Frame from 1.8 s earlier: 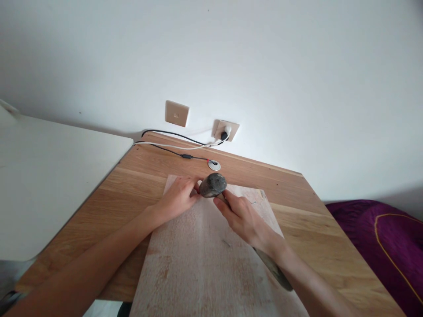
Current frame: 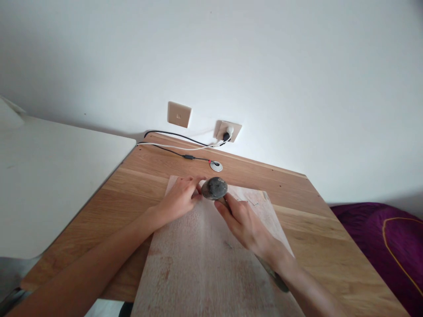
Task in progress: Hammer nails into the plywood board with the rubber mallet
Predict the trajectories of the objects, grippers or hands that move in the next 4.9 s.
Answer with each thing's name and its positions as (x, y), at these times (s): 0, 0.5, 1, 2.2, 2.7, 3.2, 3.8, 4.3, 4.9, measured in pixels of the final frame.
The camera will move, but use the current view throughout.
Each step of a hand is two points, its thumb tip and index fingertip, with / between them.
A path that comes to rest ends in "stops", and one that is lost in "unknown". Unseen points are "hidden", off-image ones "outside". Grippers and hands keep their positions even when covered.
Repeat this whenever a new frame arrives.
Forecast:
rubber mallet: (215, 189) (238, 209) (239, 209) (238, 209) (237, 209) (226, 188) (203, 185) (202, 189) (201, 191)
small metal nail: (227, 245) hidden hidden (193, 191) (193, 193) (193, 193) (189, 192) hidden hidden
left hand: (197, 193)/(207, 181) (235, 251)/(237, 252) (217, 217)/(231, 221) (192, 193)/(193, 195) (193, 193)/(194, 196) (191, 193)/(198, 185) (191, 193)/(198, 183) (190, 193)/(198, 181) (188, 192)/(198, 181)
right hand: (216, 202)/(220, 211) (240, 222)/(244, 235) (241, 222)/(243, 233) (240, 222)/(246, 235) (241, 222)/(245, 234) (227, 204)/(232, 217) (205, 199)/(210, 208) (204, 203)/(210, 213) (204, 205)/(210, 214)

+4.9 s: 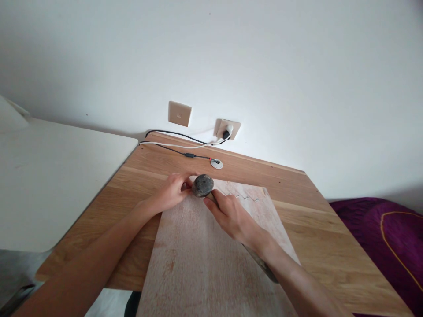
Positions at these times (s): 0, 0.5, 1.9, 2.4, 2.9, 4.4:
rubber mallet: (203, 187) (206, 185) (289, 227) (308, 235) outside outside
plywood board: (218, 247) (218, 247) (218, 247) (218, 247) (227, 232) (347, 248)
left hand: (190, 189)/(200, 178) (191, 189)/(200, 178) (194, 189)/(201, 177) (190, 184)/(192, 178) (168, 209)/(166, 205) (232, 198)/(234, 194)
right hand: (207, 200)/(213, 208) (207, 201)/(213, 208) (277, 240)/(265, 237) (253, 249)/(246, 241) (276, 279)/(268, 262) (236, 259)/(236, 270)

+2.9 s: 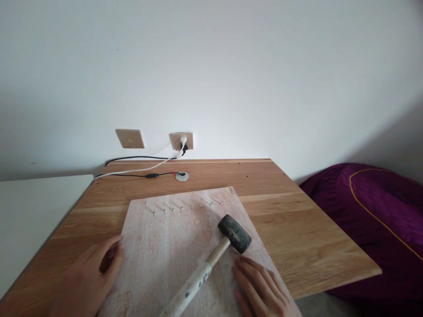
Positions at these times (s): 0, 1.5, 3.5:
plywood board: (192, 251) (290, 233) (268, 239)
left hand: (119, 248)/(122, 243) (193, 211)/(196, 206) (204, 189)/(203, 185)
right hand: (242, 287)/(234, 270) (195, 281)/(196, 293) (340, 247)/(336, 245)

